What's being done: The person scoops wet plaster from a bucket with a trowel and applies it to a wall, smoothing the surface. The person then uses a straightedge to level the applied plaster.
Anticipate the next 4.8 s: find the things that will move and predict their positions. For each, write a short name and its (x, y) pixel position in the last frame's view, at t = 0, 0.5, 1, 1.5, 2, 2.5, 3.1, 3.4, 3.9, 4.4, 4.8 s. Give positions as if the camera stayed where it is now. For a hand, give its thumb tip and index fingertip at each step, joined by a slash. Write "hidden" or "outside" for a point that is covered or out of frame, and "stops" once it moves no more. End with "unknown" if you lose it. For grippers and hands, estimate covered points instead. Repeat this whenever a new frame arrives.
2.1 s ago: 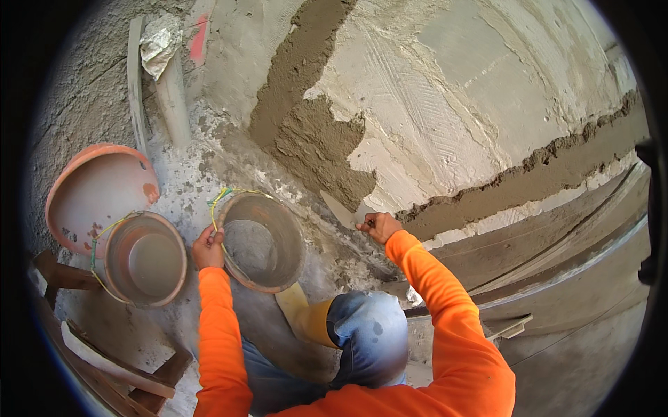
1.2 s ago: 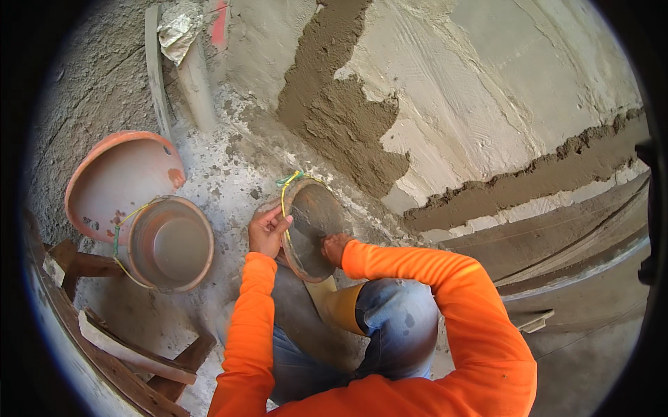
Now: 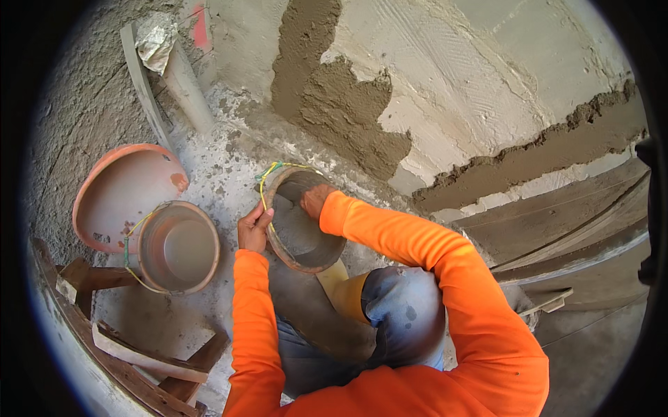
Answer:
plaster bucket with yellow wire handle: (304, 220) (297, 218) (302, 218) (309, 218) (306, 218) (298, 222) (304, 223) (307, 223) (295, 224) (291, 229) (294, 195)
steel trowel with wooden handle: (293, 193) (298, 217) (302, 222) (303, 217) (287, 200) (287, 214) (309, 204) (317, 201) (292, 232) (256, 245) (219, 257)
left hand: (271, 211)/(266, 199) (259, 211)/(253, 198) (265, 209)/(259, 197) (278, 207)/(271, 192) (270, 211)/(264, 200) (258, 215)/(253, 202) (269, 214)/(263, 200) (273, 215)/(269, 202) (255, 218)/(249, 206) (251, 218)/(246, 212) (276, 225)/(262, 218)
right hand: (306, 207)/(311, 208) (322, 223)/(322, 223) (325, 228)/(333, 230) (329, 223)/(336, 220) (307, 218)/(305, 217) (312, 222)/(314, 224) (323, 212)/(328, 211) (336, 220)/(342, 221) (318, 231)/(325, 244) (187, 228)/(195, 228) (202, 263)/(208, 261)

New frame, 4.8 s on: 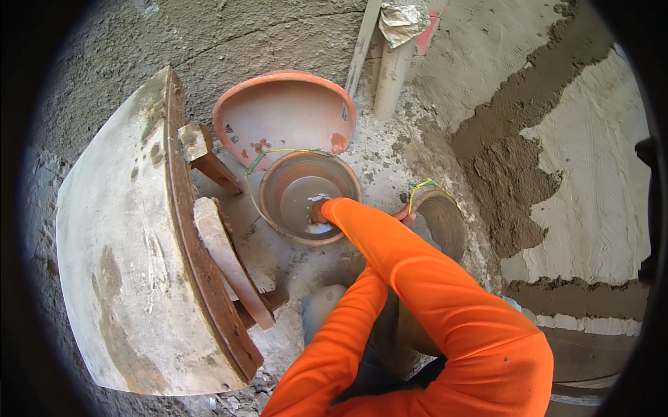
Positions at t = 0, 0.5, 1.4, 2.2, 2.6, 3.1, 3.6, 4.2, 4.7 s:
plaster bucket with yellow wire handle: (436, 223) (421, 240) (430, 242) (442, 254) (437, 256) (437, 248) (434, 269) (437, 272) (442, 278)
steel trowel with wooden handle: (423, 231) (423, 231) (445, 231) (448, 249) (444, 251) (448, 262) (442, 268) (445, 280) (441, 291)
left hand: (406, 238)/(396, 224) (389, 206)/(387, 197) (406, 215)/(403, 206) (427, 224)/(425, 212) (422, 228)/(421, 215) (423, 223)/(420, 210) (425, 241)/(425, 227) (429, 243)/(427, 231) (439, 251)/(439, 239)
right hand: (312, 222)/(320, 225) (358, 200)/(372, 213) (446, 253)/(448, 244) (441, 265)/(441, 267) (437, 275)/(444, 271) (439, 265)/(433, 273) (439, 282)/(440, 282) (439, 296)/(438, 296) (445, 300)/(443, 301)

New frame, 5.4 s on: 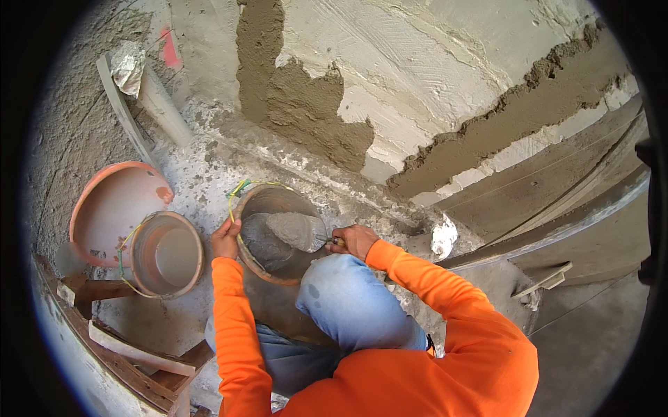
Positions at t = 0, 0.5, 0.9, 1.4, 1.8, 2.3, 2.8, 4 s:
plaster bucket with yellow wire handle: (280, 235) (276, 233) (298, 233) (291, 232) (278, 233) (279, 231) (299, 234) (276, 233)
steel trowel with wooden handle: (303, 232) (382, 167) (306, 242) (296, 255) (304, 226) (393, 178) (302, 231) (396, 161)
left hand: (238, 220)/(235, 213) (237, 221)/(233, 213) (275, 220)/(271, 209) (263, 217)/(257, 207) (243, 218)/(238, 210) (244, 215)/(240, 208) (274, 221)/(269, 210) (236, 217)/(232, 212)
right hand: (330, 249)/(338, 242) (396, 193)/(400, 196) (328, 252)/(332, 247) (314, 263)/(323, 254) (330, 242)/(343, 238) (404, 200)/(414, 202) (328, 235)/(332, 233) (408, 180)/(413, 185)

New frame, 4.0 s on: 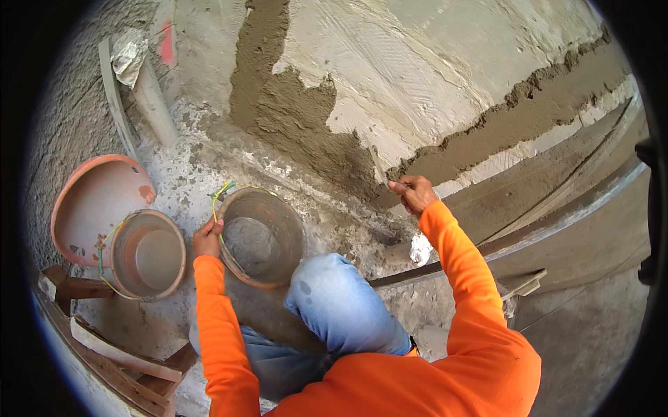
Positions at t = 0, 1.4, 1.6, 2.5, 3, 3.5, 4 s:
plaster bucket with yellow wire handle: (260, 238) (262, 239) (261, 237) (286, 239) (285, 237) (261, 236) (265, 235)
steel trowel with wooden handle: (380, 171) (315, 222) (361, 217) (291, 228) (286, 262) (317, 217) (419, 160)
left hand: (221, 220)/(216, 215) (222, 225)/(218, 221) (221, 222)/(218, 218) (266, 228)/(260, 214) (263, 225)/(256, 213) (222, 221)/(217, 214) (229, 220)/(224, 210)
right hand: (391, 189)/(395, 194) (351, 243)/(364, 239) (381, 227)/(389, 235) (305, 245)/(306, 240) (308, 266)/(310, 264) (352, 238)/(366, 236) (432, 184)/(435, 187)

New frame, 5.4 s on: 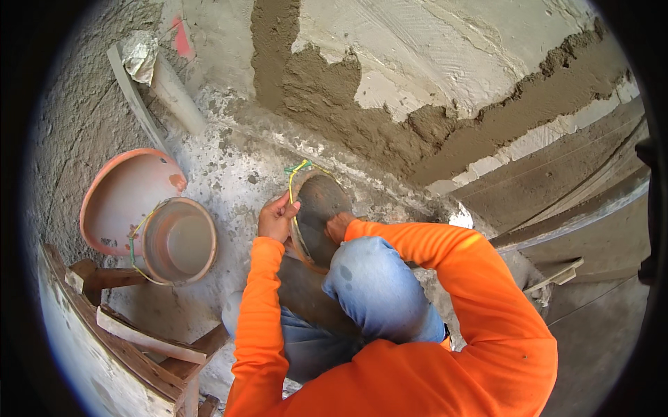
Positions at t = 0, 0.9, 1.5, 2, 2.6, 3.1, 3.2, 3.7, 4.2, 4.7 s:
plaster bucket with yellow wire handle: (319, 219) (299, 215) (295, 216) (292, 214) (292, 215) (320, 219) (314, 219) (321, 215) (306, 219) (287, 228)
steel trowel with wooden handle: (322, 214) (316, 201) (422, 127) (430, 122) (430, 173) (318, 220) (316, 210) (315, 196) (305, 201) (288, 203)
left hand: (297, 203)/(288, 191) (260, 198)/(255, 190) (257, 200)/(253, 193) (250, 204)/(247, 196) (250, 201)/(246, 194) (298, 204)/(292, 190) (292, 203)/(285, 190) (301, 203)/(292, 191) (274, 206)/(270, 195) (251, 211)/(249, 199)
right hand: (333, 226)/(337, 224) (351, 215)/(363, 208) (442, 144)/(451, 153) (452, 140)/(463, 144) (441, 175)/(450, 187) (338, 223)/(338, 215) (338, 219)/(336, 213) (330, 209)/(329, 200) (323, 219)/(324, 216) (309, 222)/(303, 210)

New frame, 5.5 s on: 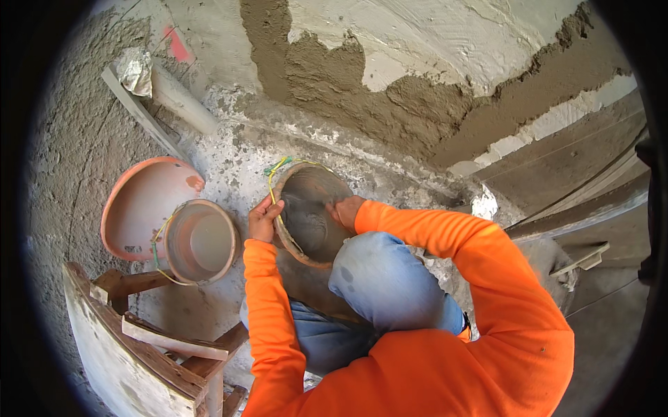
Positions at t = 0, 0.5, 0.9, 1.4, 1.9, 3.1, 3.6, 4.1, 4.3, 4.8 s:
steel trowel with wooden handle: (311, 206) (328, 215) (320, 224) (382, 176) (372, 112) (355, 186) (341, 206) (333, 223) (322, 188) (316, 28)
left hand: (282, 203)/(281, 192) (300, 202)/(298, 189) (281, 198)/(278, 187) (273, 194)/(271, 185) (282, 189)/(280, 181) (300, 198)/(296, 185) (319, 203)/(312, 186) (291, 196)/(287, 187) (272, 194)/(271, 187) (280, 190)/(277, 183)
right hand: (331, 218)/(338, 215) (346, 228)/(348, 224) (350, 233)/(353, 226) (390, 172)/(400, 176) (401, 116)/(411, 120) (395, 196)/(397, 185) (355, 210)/(357, 204) (359, 228)/(364, 221) (365, 199)/(374, 187) (345, 38)/(356, 44)

